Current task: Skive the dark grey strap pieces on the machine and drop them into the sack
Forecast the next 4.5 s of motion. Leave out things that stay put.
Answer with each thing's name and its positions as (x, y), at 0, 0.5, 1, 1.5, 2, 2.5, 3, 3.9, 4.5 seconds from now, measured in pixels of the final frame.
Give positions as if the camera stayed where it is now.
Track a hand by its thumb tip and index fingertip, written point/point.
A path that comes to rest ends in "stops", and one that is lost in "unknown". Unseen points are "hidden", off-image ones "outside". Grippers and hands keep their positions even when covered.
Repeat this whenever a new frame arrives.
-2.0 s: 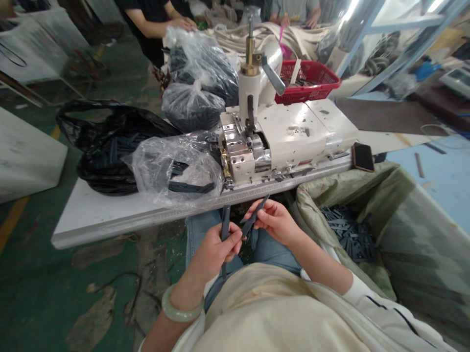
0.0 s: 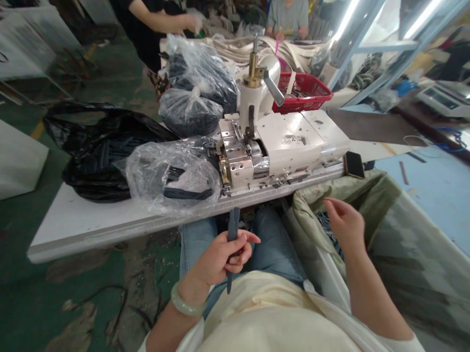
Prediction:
small bunch of dark grey strap pieces: (232, 241) (210, 264) (219, 254) (213, 240) (199, 233) (199, 233) (217, 233) (225, 260) (212, 234)
dark grey strap piece: hidden (244, 230) (250, 236) (250, 237) (251, 167) (250, 157) hidden hidden hidden
dark grey strap piece: hidden hidden hidden hidden hidden hidden hidden (244, 220) (247, 160)
left hand: (249, 237)/(258, 244) (229, 247)/(240, 246) (239, 242)/(236, 255) (233, 231)/(228, 243) (214, 222)/(217, 224) (215, 222)/(217, 225) (226, 228)/(237, 232) (244, 238)/(240, 245) (228, 226)/(232, 236)
right hand: (326, 203)/(325, 202) (257, 206)/(251, 215) (259, 232)/(255, 230) (270, 259)/(255, 215) (249, 166)/(252, 180) (250, 152)/(253, 163) (339, 199)/(351, 198) (249, 215)/(239, 218) (247, 159)/(247, 167)

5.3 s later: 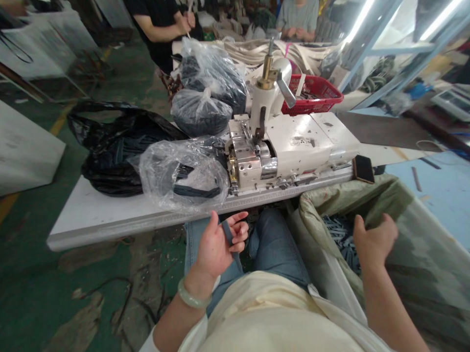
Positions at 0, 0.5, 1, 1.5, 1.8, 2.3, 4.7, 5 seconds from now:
small bunch of dark grey strap pieces: (228, 237) (232, 241) (246, 243) (257, 228) (260, 164) (258, 155) hidden hidden
large bunch of dark grey strap pieces: (196, 192) (196, 192) (196, 192) (196, 192) (196, 192) (196, 192) (189, 182) (181, 164)
left hand: (217, 209)/(246, 215) (219, 225)/(232, 218) (247, 239)/(255, 249) (255, 236)/(253, 242) (248, 232)/(249, 237) (242, 232)/(244, 236) (181, 186)/(188, 181) (190, 158)/(188, 158)
right hand: (347, 210)/(360, 211) (247, 236)/(245, 246) (257, 229)/(253, 228) (261, 226)/(254, 228) (257, 163)/(257, 173) (257, 153)/(259, 160) (331, 235)/(329, 237) (331, 233)/(329, 232)

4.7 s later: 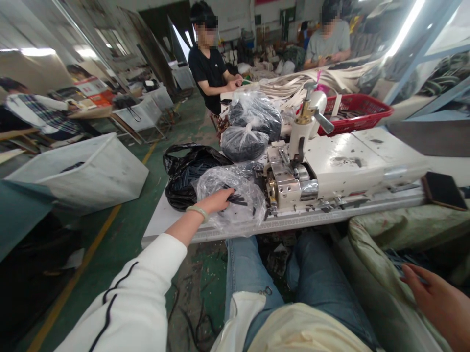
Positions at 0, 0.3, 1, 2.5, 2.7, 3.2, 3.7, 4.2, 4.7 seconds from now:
large bunch of dark grey strap pieces: (235, 199) (230, 184) (216, 215) (283, 271) (279, 269) (275, 265) (266, 259) (261, 255) (266, 262)
dark grey strap piece: hidden hidden hidden (305, 254) (299, 255) (304, 261) (301, 186) (298, 176) hidden
left hand: (229, 203)/(234, 198) (236, 179)/(235, 180) (227, 197)/(228, 202) (292, 259)/(288, 266) (287, 251)/(282, 256) (285, 251)/(278, 255) (274, 240)/(271, 248) (270, 237)/(267, 245) (276, 241)/(274, 249)
right hand: (401, 274)/(398, 276) (401, 272)/(398, 270) (394, 261)/(391, 258) (328, 243)/(310, 244) (328, 262)/(312, 262) (334, 288)/(305, 238) (301, 189)/(300, 201) (299, 177)/(300, 184) unknown

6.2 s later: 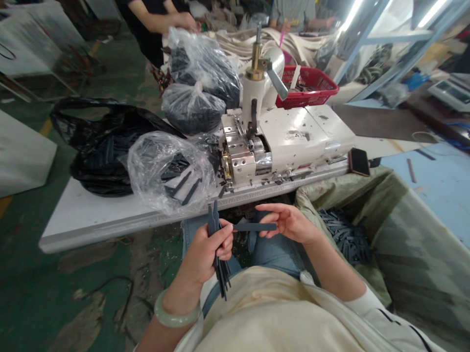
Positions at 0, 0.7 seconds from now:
right hand: (291, 219)/(258, 207) (259, 218)/(250, 232)

